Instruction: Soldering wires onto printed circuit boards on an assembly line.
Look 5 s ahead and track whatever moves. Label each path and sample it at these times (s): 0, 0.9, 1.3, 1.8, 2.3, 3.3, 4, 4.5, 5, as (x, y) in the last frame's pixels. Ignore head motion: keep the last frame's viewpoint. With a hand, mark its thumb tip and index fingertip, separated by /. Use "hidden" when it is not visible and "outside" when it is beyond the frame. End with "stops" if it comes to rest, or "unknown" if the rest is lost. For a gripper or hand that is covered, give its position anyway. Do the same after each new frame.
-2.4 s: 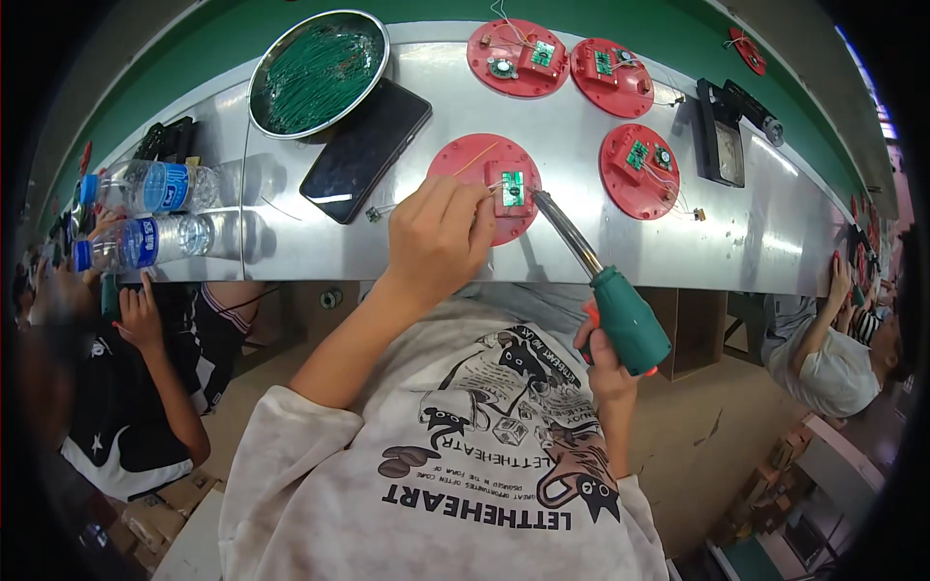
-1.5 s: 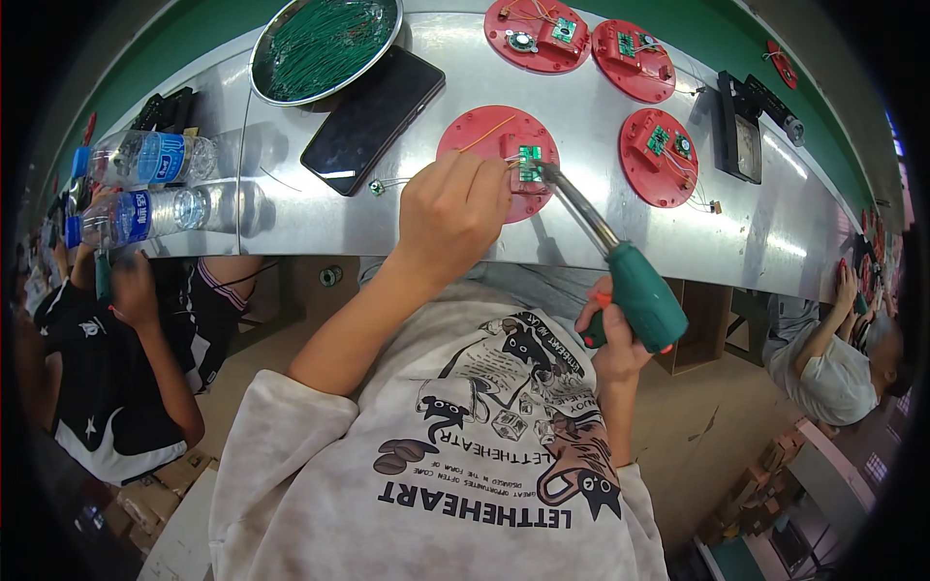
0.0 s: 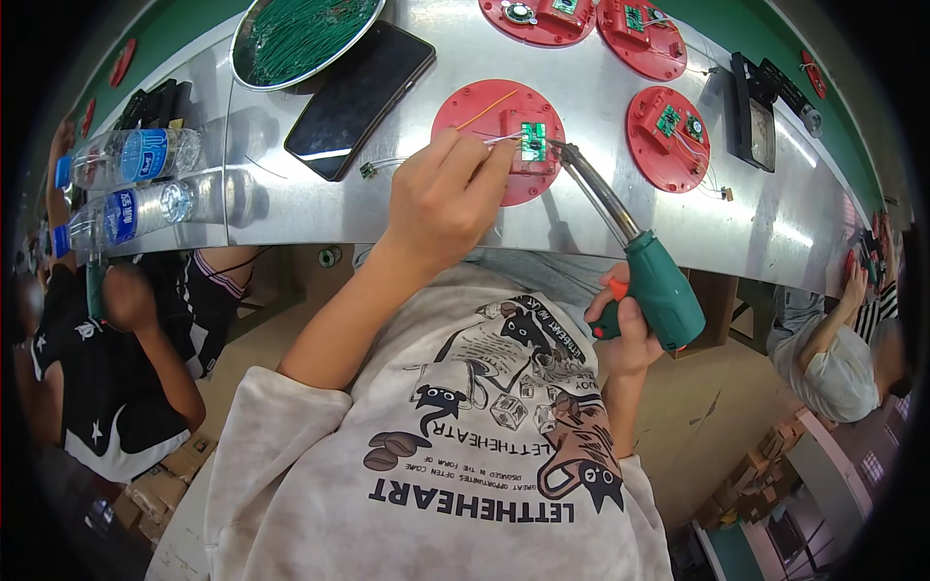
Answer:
green soldering gun: (657, 282) (730, 278) (725, 278) (730, 270) (748, 265) stops
red disc with circuit board: (500, 141) outside outside stops
red disc with circuit board: hidden outside outside outside (514, 125) (482, 111) stops
left hand: (494, 175)/(509, 147) outside outside outside (484, 132)/(503, 115) (465, 72)/(469, 54) outside outside (347, 5)/(346, 5)
right hand: (621, 300)/(623, 257) (717, 288)/(703, 258) (712, 287)/(695, 256) (718, 276)/(705, 245) (737, 273)/(722, 240) stops

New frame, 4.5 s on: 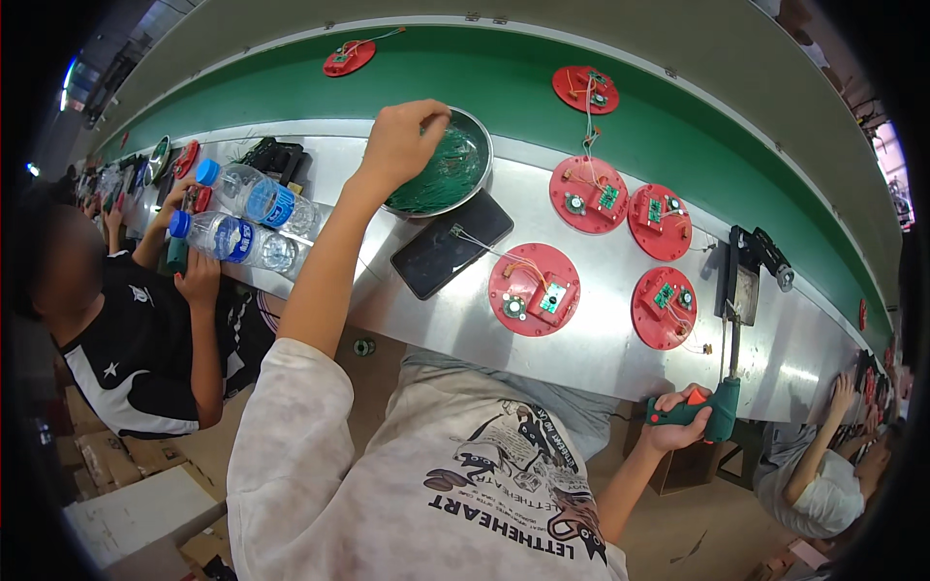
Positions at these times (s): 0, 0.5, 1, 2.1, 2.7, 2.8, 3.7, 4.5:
green soldering gun: (719, 405) (720, 406) (716, 406) (612, 397) (627, 398) (633, 405) (627, 411) (622, 409)
left hand: (441, 121)/(448, 116) (455, 152)/(454, 149) (462, 138)/(465, 134) (529, 294)/(529, 289) (532, 288)/(534, 284) (540, 291)/(543, 285) (535, 307)/(542, 299) (542, 309)/(546, 303)
right hand: (710, 410)/(703, 386) (708, 410)/(702, 386) (706, 410)/(697, 387) (583, 409)/(585, 388) (597, 409)/(604, 377) (605, 413)/(610, 382) (601, 419)/(614, 387) (593, 421)/(599, 396)

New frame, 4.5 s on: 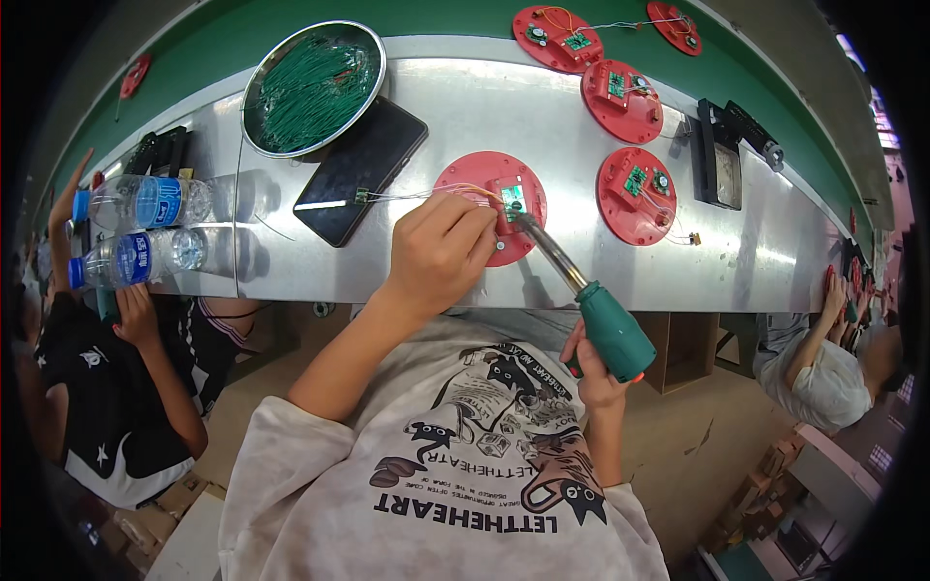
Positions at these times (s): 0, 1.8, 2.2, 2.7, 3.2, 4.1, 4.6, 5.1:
green soldering gun: (610, 325) (725, 309) (727, 303) (727, 307) (731, 305) (719, 286) (735, 292) (736, 296)
red disc with circuit board: (557, 39) (606, 42) (558, 92) (550, 128) stops
red disc with circuit board: outside outside outside outside (497, 29) (487, 227) stops
left hand: (486, 223)/(490, 215) (616, 26)/(606, 19) (572, 72)/(558, 67) outside (497, 76)/(469, 39) (329, 87)/(319, 71) (307, 71)/(303, 67) (296, 61)/(296, 53)
right hand: (579, 344)/(580, 314) (715, 309)/(704, 282) (718, 305)/(704, 278) (719, 307)/(707, 283) (721, 301)/(708, 278) (708, 286)/(697, 265) (726, 290)/(709, 269) (729, 294)/(709, 270)

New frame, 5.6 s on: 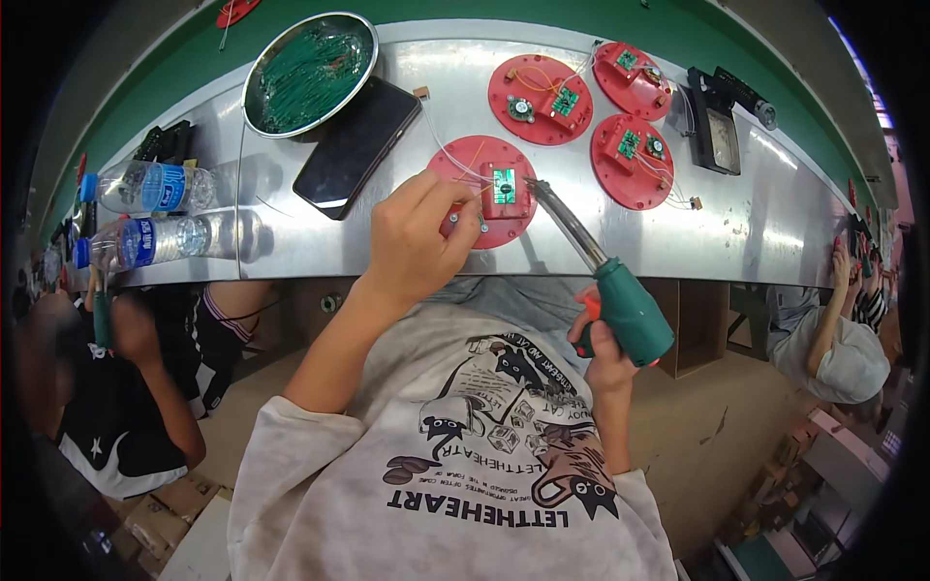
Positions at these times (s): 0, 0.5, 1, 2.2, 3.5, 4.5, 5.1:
green soldering gun: (626, 305) (612, 310) (613, 309) (647, 304) (616, 308) (625, 303) (658, 311)
left hand: (467, 203)/(469, 197) (474, 197)/(471, 192) (477, 201)/(474, 194) (484, 206)/(479, 202) stops
right hand: (599, 323)/(601, 280) (575, 327)/(578, 298) (578, 331)/(576, 297) (620, 323)/(613, 293) (583, 328)/(588, 289) (592, 324)/(588, 296) (630, 325)/(617, 295)

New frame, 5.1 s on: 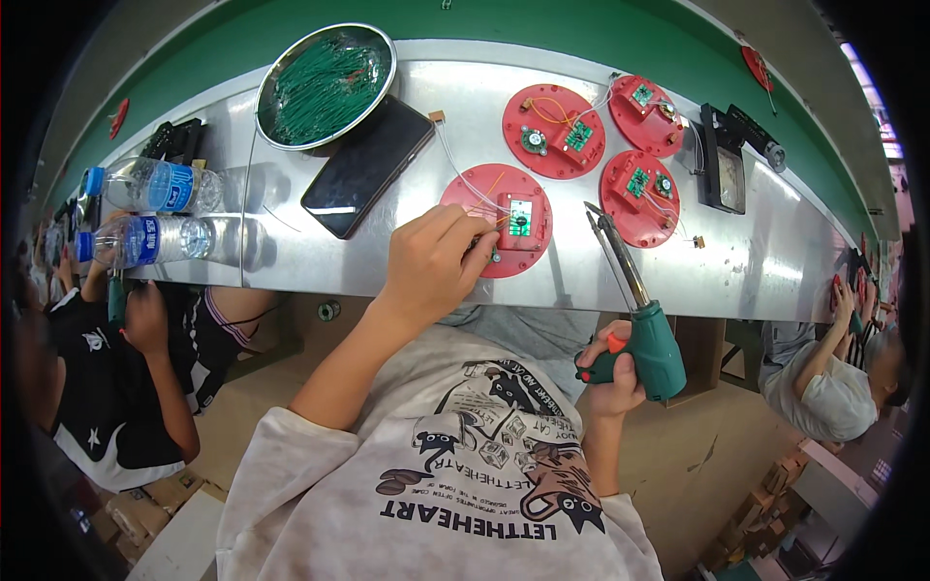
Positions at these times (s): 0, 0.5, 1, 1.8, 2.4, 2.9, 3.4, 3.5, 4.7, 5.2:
green soldering gun: (652, 346) (736, 304) (743, 301) (741, 293) (740, 289) (741, 290) (741, 289) (742, 290) (745, 300) (631, 319)
red disc with circuit board: (498, 219) (511, 214) (461, 12) outside stops
red disc with circuit board: hidden outside outside (553, 20) (487, 215) stops
left hand: (491, 238)/(485, 232) (491, 241)/(477, 215) (460, 39)/(443, 8) (537, 13)/outside (382, 74)/(384, 74) (360, 74)/(356, 74) (366, 64)/(375, 56) (369, 72)/(378, 65) (391, 68)/(395, 61) (476, 219)/(491, 206)
right hand: (624, 358)/(614, 328) (720, 305)/(709, 281) (738, 297)/(720, 276) (740, 289)/(719, 272) (737, 287)/(713, 268) (737, 287)/(714, 268) (737, 287)/(714, 267) (737, 287)/(714, 267) (740, 299)/(718, 271) (603, 338)/(604, 295)

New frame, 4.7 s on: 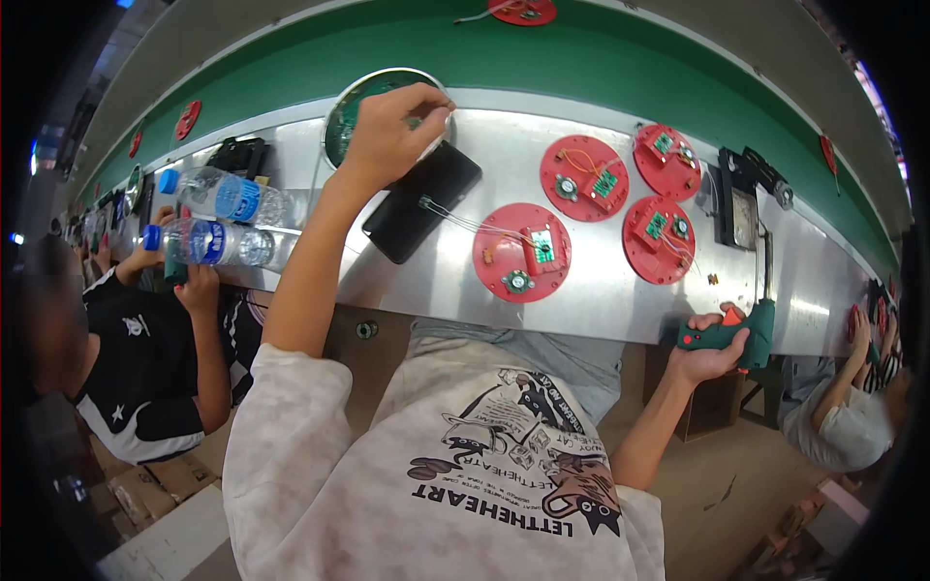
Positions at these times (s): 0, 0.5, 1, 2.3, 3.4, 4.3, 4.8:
green soldering gun: (754, 333) (644, 346) (631, 352) (635, 351) (644, 354) (626, 355) (636, 349)
left hand: (444, 116)/(447, 109) (512, 254)/(526, 243) (505, 264)/(513, 253) (508, 265)/(514, 256) (506, 268)/(511, 259) (514, 268)/(517, 250) (516, 270)/(516, 250)
right hand: (749, 331)/(730, 305) (617, 362)/(622, 325) (599, 366)/(600, 345) (601, 370)/(603, 344) (626, 368)/(619, 342) (592, 368)/(597, 344) (606, 367)/(603, 350)

